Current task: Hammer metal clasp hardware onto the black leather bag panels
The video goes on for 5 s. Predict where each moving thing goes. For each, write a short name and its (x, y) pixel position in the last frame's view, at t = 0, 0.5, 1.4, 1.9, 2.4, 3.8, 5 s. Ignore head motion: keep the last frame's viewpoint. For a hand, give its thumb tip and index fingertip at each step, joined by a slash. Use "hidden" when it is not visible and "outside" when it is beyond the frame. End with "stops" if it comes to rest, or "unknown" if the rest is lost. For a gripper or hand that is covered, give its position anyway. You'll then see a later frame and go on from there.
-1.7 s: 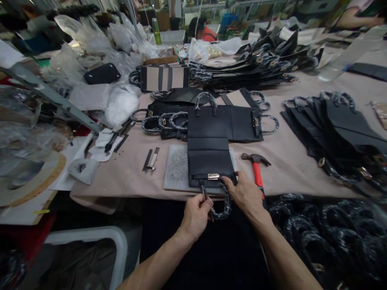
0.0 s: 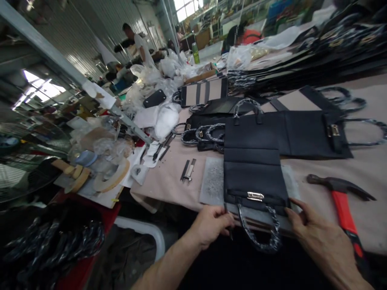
red-handled claw hammer: (345, 214) (345, 214) (345, 214) (345, 214) (345, 214) (345, 214) (375, 223)
silver pronged punch tool: (190, 170) (190, 170) (192, 161) (238, 170) (236, 172) (269, 180) (290, 189)
left hand: (236, 213)/(231, 218) (196, 169)/(192, 170) (197, 161)/(194, 166) (244, 176)/(240, 171) (248, 180)/(243, 176) (274, 191)/(277, 188) (283, 199)/(290, 197)
right hand: (289, 208)/(291, 201) (288, 206)/(290, 199) (290, 206)/(288, 195) (291, 207)/(289, 196) (290, 208)/(288, 198) (304, 211)/(297, 203) (363, 211)/(362, 221)

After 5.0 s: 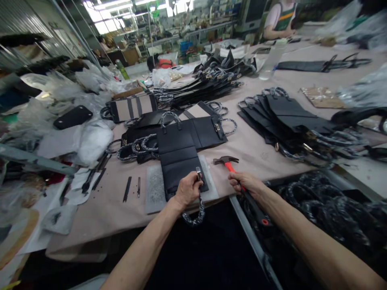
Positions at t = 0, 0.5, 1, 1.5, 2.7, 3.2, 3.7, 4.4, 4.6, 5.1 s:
red-handled claw hammer: (235, 176) (231, 167) (238, 164) (236, 166) (227, 174) stops
silver pronged punch tool: (198, 174) (200, 177) (200, 177) (200, 177) (138, 173) (105, 191) (107, 197) stops
left hand: (200, 182)/(202, 179) (199, 183)/(202, 181) (199, 183)/(202, 182) (200, 183)/(202, 181) (142, 167)/(144, 174) (121, 192)/(117, 190) (152, 195)/(150, 184) (180, 222)/(180, 206) (178, 224)/(178, 208) (176, 215)/(178, 206)
right hand: (230, 172)/(231, 178) (235, 175)/(246, 182) (240, 175)/(248, 180) (233, 177)/(241, 183) (202, 189)/(197, 179) (202, 189)/(198, 178) (199, 187)/(194, 177) (197, 188)/(192, 178) (197, 189)/(192, 178) (192, 189)/(189, 182)

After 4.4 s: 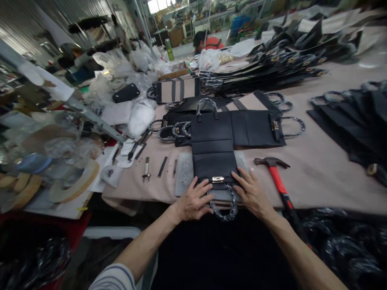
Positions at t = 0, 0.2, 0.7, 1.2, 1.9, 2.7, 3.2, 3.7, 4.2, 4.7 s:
dark flat metal punch: (163, 167) (163, 167) (163, 167) (163, 167) (163, 167) (163, 167) (163, 165) (171, 161) (199, 167) (203, 171)
left hand: (213, 212)/(215, 197) (212, 214)/(212, 198) (211, 205)/(212, 196) (210, 182)/(210, 180) (196, 182)/(205, 189) (181, 171)/(183, 168) (168, 166)/(161, 167) (174, 163)/(171, 162) (207, 170)/(201, 168) (209, 175)/(206, 172)
right hand: (237, 186)/(232, 174) (236, 186)/(233, 174) (232, 185)/(228, 177) (227, 181)/(228, 179) (244, 184)/(236, 190) (239, 191)/(229, 182) (239, 190)/(229, 181) stops

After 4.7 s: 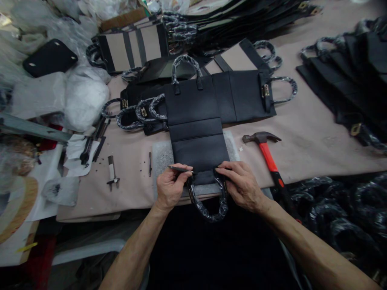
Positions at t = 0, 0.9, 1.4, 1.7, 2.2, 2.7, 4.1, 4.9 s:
right hand: (228, 181)/(214, 171) (214, 181)/(201, 170) (217, 183)/(207, 174) (218, 185)/(207, 176) (219, 185)/(207, 176) (219, 184)/(207, 176) (219, 184)/(206, 176) (221, 183)/(203, 178)

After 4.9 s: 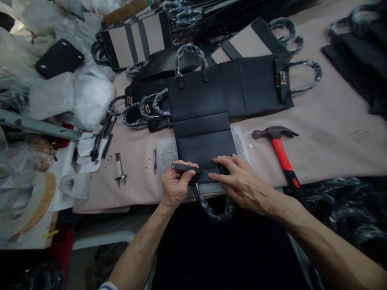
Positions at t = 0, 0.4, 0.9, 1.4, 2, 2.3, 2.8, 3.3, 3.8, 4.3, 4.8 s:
dark flat metal punch: (186, 168) (187, 169) (187, 169) (191, 172) (190, 175) (189, 177) (188, 175) (189, 174) (191, 178) (193, 180) (194, 180)
left hand: (194, 170)/(188, 167) (195, 170)/(190, 167) (195, 171)/(190, 167) (198, 174)/(193, 169) (198, 176)/(194, 173) (197, 177)/(193, 173) (196, 177)/(191, 172) (198, 176)/(192, 172) (199, 178)/(194, 174) (201, 179)/(196, 176) (199, 178)/(201, 177)
right hand: (227, 182)/(208, 176) (228, 183)/(207, 176) (227, 183)/(206, 177) (227, 184)/(207, 177) (207, 163)/(216, 160) (206, 162)/(216, 158) stops

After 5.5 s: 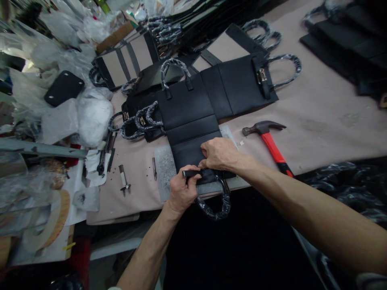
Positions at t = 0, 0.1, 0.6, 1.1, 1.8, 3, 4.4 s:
red-handled claw hammer: (274, 149) (274, 149) (274, 149) (277, 158) (297, 138) (277, 156) (269, 153)
dark flat metal punch: (191, 173) (192, 170) (196, 168) (195, 165) (194, 169) (194, 170) (193, 177)
right hand: (200, 163)/(207, 157) (200, 162)/(207, 157) (272, 158)/(280, 147) (267, 162)/(272, 163) (274, 191)/(271, 186) (259, 158)/(258, 152) (209, 181)/(207, 165)

